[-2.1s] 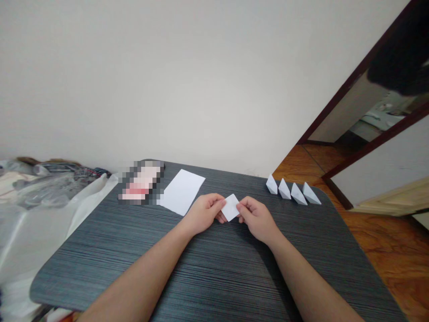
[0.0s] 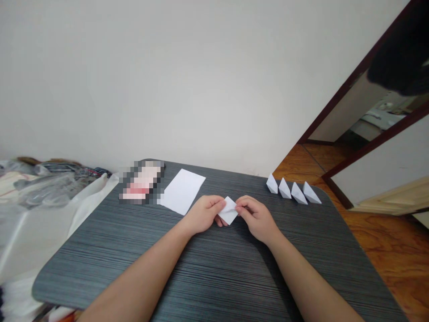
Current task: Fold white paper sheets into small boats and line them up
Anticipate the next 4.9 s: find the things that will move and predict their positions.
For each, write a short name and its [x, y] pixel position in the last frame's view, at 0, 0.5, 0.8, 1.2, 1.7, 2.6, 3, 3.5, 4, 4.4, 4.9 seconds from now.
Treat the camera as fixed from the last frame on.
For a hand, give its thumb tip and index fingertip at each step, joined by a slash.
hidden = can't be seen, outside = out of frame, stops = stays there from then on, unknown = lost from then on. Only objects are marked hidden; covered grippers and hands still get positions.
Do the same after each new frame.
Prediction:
right hand: [239, 208]/[236, 211] [241, 204]/[239, 209] [241, 204]/[239, 208] [240, 206]/[237, 207] [237, 208]/[234, 202] [234, 209]/[234, 217] [233, 210]/[233, 218] [235, 209]/[235, 218] [236, 207]/[238, 216] [238, 204]/[239, 214] [235, 208]/[238, 221]

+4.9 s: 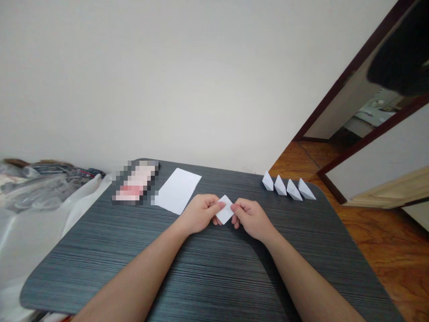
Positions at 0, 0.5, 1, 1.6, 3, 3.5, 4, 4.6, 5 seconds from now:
left hand: [226, 204]/[223, 215] [223, 200]/[224, 203] [225, 204]/[226, 196] [228, 210]/[228, 210] [226, 206]/[224, 216] [225, 200]/[223, 207] [225, 201]/[223, 210] [228, 207]/[231, 212] [227, 206]/[229, 212]
right hand: [232, 206]/[235, 219] [235, 205]/[237, 217] [235, 209]/[227, 208] [232, 208]/[227, 203] [232, 208]/[235, 220] [235, 209]/[226, 203] [231, 215]/[224, 210] [234, 206]/[233, 208] [233, 207]/[232, 208]

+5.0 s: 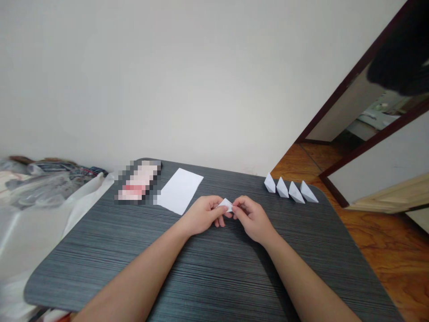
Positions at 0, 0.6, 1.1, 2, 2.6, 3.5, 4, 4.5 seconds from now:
right hand: [235, 208]/[234, 209] [236, 206]/[234, 208] [234, 207]/[231, 205] [231, 209]/[232, 219] [232, 209]/[232, 220] [234, 206]/[233, 216] [234, 207]/[235, 218] [237, 205]/[237, 215]

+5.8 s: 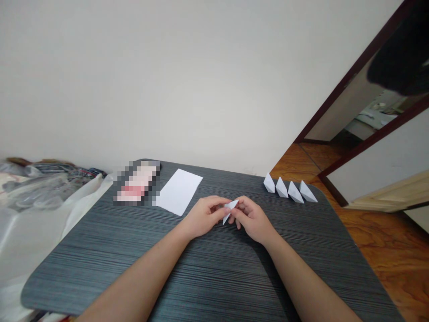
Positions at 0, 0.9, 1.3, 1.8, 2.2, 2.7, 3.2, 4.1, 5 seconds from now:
white folded paper boat: [230, 209] [228, 205] [226, 208] [227, 207] [229, 211] [228, 207] [228, 215] [229, 200] [229, 204]
left hand: [230, 210]/[235, 207] [228, 206]/[230, 195] [230, 213]/[229, 213] [230, 212]/[230, 220] [232, 217]/[230, 224] [231, 212]/[230, 222] [228, 208]/[226, 217] [218, 194]/[218, 197] [225, 203]/[224, 207]
right hand: [232, 209]/[231, 208] [236, 211]/[226, 206] [233, 210]/[230, 202] [234, 209]/[234, 216] [234, 207]/[234, 214] [234, 208]/[238, 216] [231, 210]/[230, 213] [240, 201]/[239, 198] [239, 201]/[238, 202]

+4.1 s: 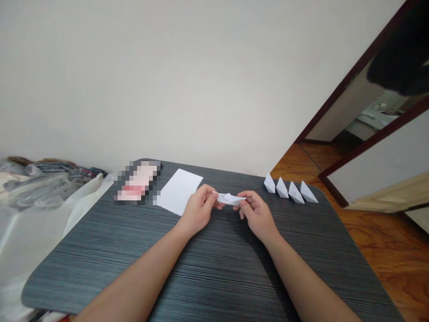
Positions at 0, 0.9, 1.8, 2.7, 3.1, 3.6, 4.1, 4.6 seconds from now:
left hand: [218, 194]/[218, 196] [225, 203]/[225, 206] [228, 211]/[228, 220] [228, 209]/[228, 220] [228, 210]/[227, 222] [227, 207]/[228, 219] [227, 206]/[230, 214] [227, 206]/[228, 214]
right hand: [240, 201]/[239, 198] [239, 201]/[238, 202] [233, 209]/[236, 220] [235, 207]/[235, 214] [239, 204]/[238, 212] [246, 197]/[241, 207] [239, 203]/[236, 210] [234, 208]/[233, 215]

